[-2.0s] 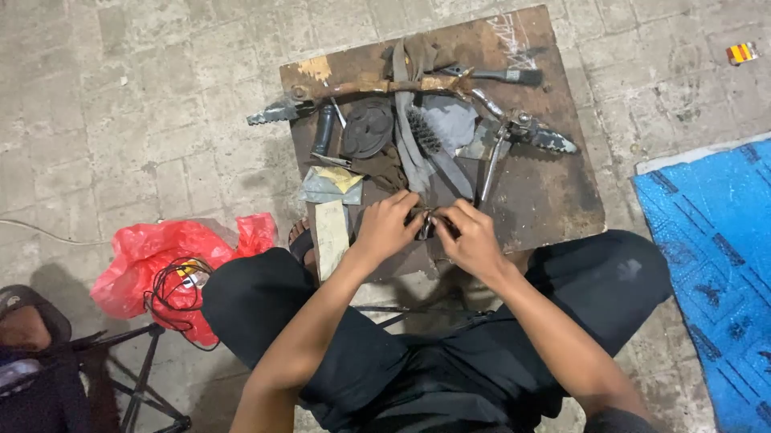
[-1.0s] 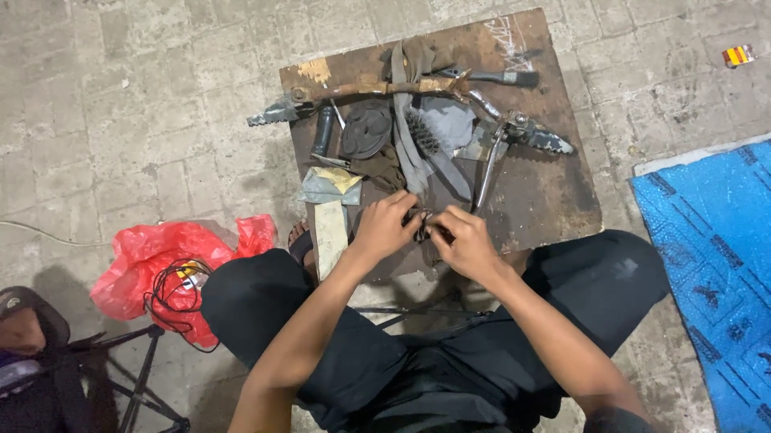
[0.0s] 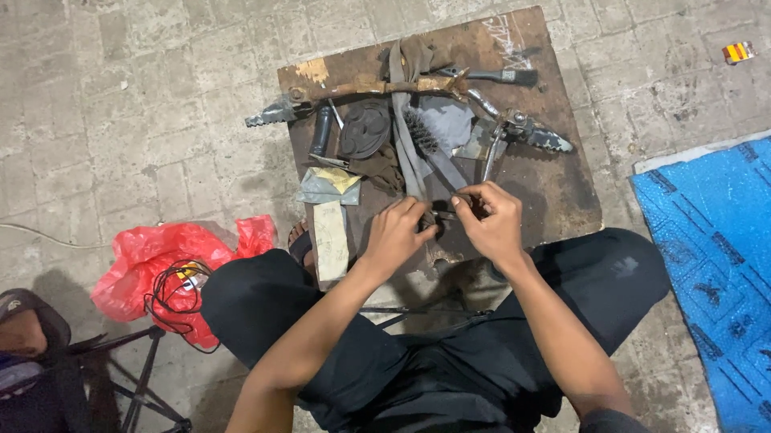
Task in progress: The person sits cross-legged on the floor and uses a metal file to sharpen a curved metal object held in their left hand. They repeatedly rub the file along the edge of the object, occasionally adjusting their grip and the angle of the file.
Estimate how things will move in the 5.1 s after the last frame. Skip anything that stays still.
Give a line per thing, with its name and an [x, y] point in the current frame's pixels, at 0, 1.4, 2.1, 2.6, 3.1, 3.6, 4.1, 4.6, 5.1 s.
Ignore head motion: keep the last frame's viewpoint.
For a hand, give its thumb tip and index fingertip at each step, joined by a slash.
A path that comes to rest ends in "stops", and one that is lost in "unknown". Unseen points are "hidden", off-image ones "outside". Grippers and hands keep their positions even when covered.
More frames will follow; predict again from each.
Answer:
curved metal rod: [442, 214] [428, 218] [431, 218] [428, 220] [430, 225] [431, 215] stops
left hand: [433, 227]/[427, 209] [414, 215]/[423, 204] [425, 207]/[432, 194] [405, 208]/[422, 199] [420, 213]/[421, 198] [412, 210]/[398, 216] [430, 236]/[411, 223] [430, 236]/[421, 215] [429, 233]/[422, 215]
right hand: [458, 198]/[459, 195] [438, 220]/[441, 213] [434, 218]/[440, 214] [438, 215]/[440, 209] [447, 218]/[446, 204] [448, 218]/[446, 211] [474, 226]/[467, 218] [462, 225]/[464, 219] [462, 225]/[466, 219]

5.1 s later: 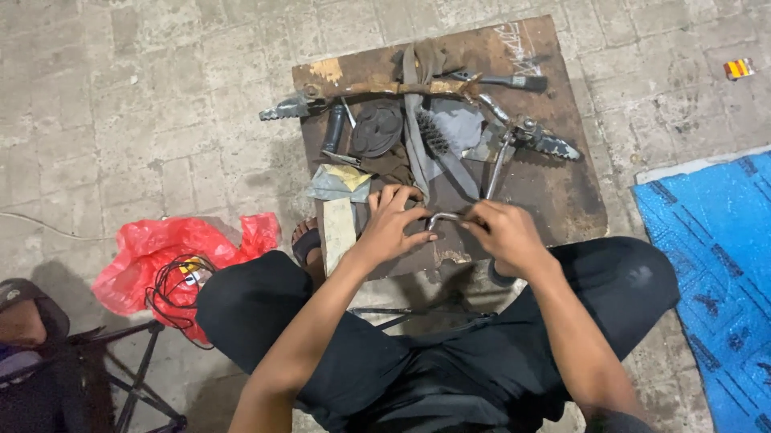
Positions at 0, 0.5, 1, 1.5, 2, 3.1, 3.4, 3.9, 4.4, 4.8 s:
right hand: [468, 229]/[471, 223] [471, 229]/[479, 226] [469, 225]/[473, 223] [477, 220]/[480, 214] [475, 221]/[479, 212] [457, 222]/[469, 216] [453, 221]/[470, 215] [450, 223]/[458, 215] stops

